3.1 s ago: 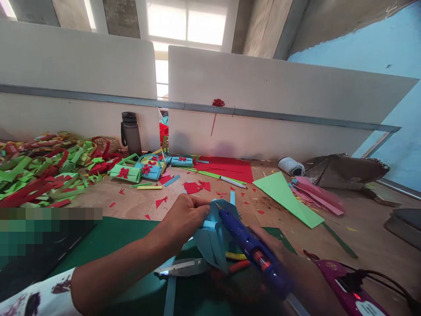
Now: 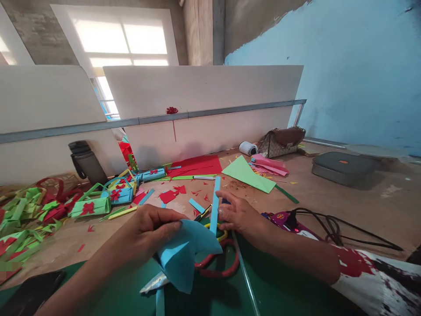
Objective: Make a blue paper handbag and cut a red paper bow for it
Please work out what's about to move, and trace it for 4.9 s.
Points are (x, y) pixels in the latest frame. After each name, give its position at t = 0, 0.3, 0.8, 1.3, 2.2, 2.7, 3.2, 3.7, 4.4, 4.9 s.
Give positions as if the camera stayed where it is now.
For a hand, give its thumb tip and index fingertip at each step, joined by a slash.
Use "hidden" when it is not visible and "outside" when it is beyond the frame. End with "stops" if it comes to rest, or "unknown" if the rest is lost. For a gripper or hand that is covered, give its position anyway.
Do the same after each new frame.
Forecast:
blue paper handbag: (186, 252) (193, 250) (193, 251) (196, 261) (200, 252) (199, 248) (198, 247) (195, 253) stops
blue hot glue gun: (228, 211) hidden hidden hidden (218, 223) stops
left hand: (187, 224)/(193, 231) (191, 230)/(196, 246) (193, 231)/(199, 248) (197, 238)/(205, 248) (198, 231)/(209, 233) (195, 230)/(205, 236) (194, 228)/(203, 244) (193, 228)/(203, 243) (194, 230)/(202, 243) (195, 229)/(204, 238)
right hand: (215, 208)/(213, 197) (199, 207)/(201, 203) (199, 207)/(180, 201) (200, 214)/(185, 214) (207, 208)/(209, 219) (202, 217)/(203, 230) (205, 216)/(209, 224) (206, 218)/(205, 225) (205, 216)/(208, 223) (204, 214)/(208, 222)

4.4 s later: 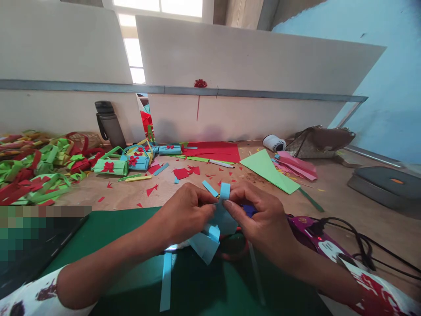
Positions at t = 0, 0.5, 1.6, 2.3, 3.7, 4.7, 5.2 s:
blue paper handbag: (212, 233) (212, 232) (210, 234) (212, 234) (215, 228) stops
left hand: (216, 212)/(221, 227) (216, 211)/(224, 222) (212, 208)/(218, 218) (212, 208)/(216, 218) (217, 203)/(221, 210) (219, 204)/(223, 211) (222, 206)/(220, 211)
right hand: (228, 201)/(231, 209) (227, 199)/(231, 208) (227, 205)/(224, 203) (227, 206)/(223, 182) (224, 202)/(222, 200) (227, 202)/(222, 207) (225, 203)/(220, 205)

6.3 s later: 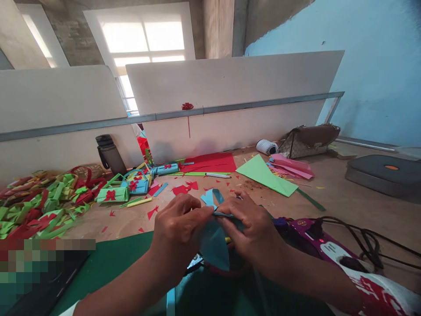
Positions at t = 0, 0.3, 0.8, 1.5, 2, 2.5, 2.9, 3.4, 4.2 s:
blue paper handbag: (214, 239) (216, 237) (220, 242) (207, 234) (208, 232) (212, 226) (221, 237) (219, 243) (219, 244)
left hand: (209, 213)/(215, 213) (209, 211)/(215, 215) (210, 216)/(216, 229) (193, 208)/(195, 220) (201, 208)/(200, 221) (193, 205)/(193, 215) (201, 207)/(200, 218) (205, 213)/(203, 224) (208, 211)/(205, 220)
right hand: (219, 213)/(216, 222) (221, 214)/(216, 221) (223, 214)/(217, 224) (209, 203)/(206, 211) (212, 206)/(209, 215) (222, 191)/(210, 192) (210, 207)/(213, 192) (215, 207)/(214, 216) (214, 201)/(210, 210)

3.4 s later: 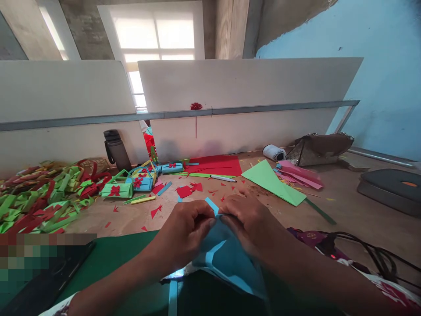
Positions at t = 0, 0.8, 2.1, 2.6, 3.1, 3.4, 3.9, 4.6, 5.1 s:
blue paper handbag: (228, 252) (229, 254) (225, 255) (230, 257) (226, 264) (224, 248) (202, 216) (211, 233) (212, 236)
left hand: (214, 219)/(211, 231) (218, 218)/(214, 226) (217, 221)/(214, 232) (218, 222)/(217, 226) (218, 223)/(218, 227) (214, 214)/(212, 221) (189, 186)/(185, 200) (167, 210)/(177, 212) (203, 246)/(206, 237)
right hand: (224, 213)/(222, 223) (224, 207)/(220, 216) (231, 224)/(223, 228) (226, 214)/(221, 223) (223, 213)/(221, 224) (232, 205)/(230, 216) (241, 186)/(242, 193) (231, 219)/(234, 229) (226, 223)/(229, 232)

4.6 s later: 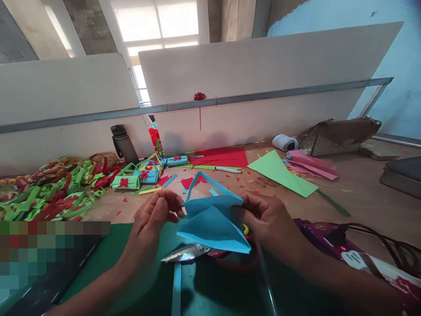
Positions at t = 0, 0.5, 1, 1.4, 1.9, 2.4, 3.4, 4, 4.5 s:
blue paper handbag: (212, 221) (214, 225) (213, 233) (215, 233) (217, 233) (225, 244) (216, 249) (217, 252) (218, 225)
left hand: (168, 198)/(179, 201) (204, 233)/(208, 226) unknown
right hand: (232, 208)/(236, 218) (227, 213)/(230, 221) (226, 215)/(222, 209) (228, 210)/(227, 217) (228, 207)/(227, 214) (221, 211)/(220, 219) (234, 236)/(216, 225) (229, 237)/(214, 225) (238, 213)/(225, 196)

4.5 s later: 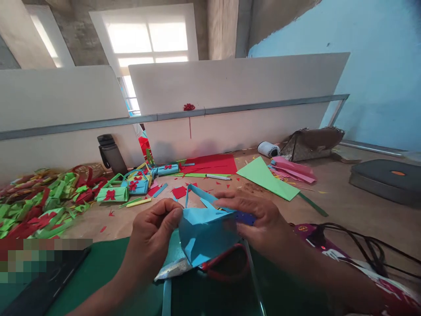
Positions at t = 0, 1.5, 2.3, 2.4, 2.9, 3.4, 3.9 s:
blue paper handbag: (206, 233) (216, 256) (212, 244) (213, 234) (214, 234) (221, 245) (223, 247)
left hand: (183, 208)/(182, 224) (202, 230)/(196, 247) (194, 220)/(189, 234) (189, 214)/(185, 227) (190, 212)/(188, 226) (220, 228)/(226, 229) (219, 233)/(218, 227)
right hand: (225, 220)/(212, 204) (226, 229)/(217, 230) (229, 228)/(213, 217) (228, 224)/(215, 202) (232, 211)/(224, 210) (227, 224)/(220, 228) (230, 218)/(222, 225)

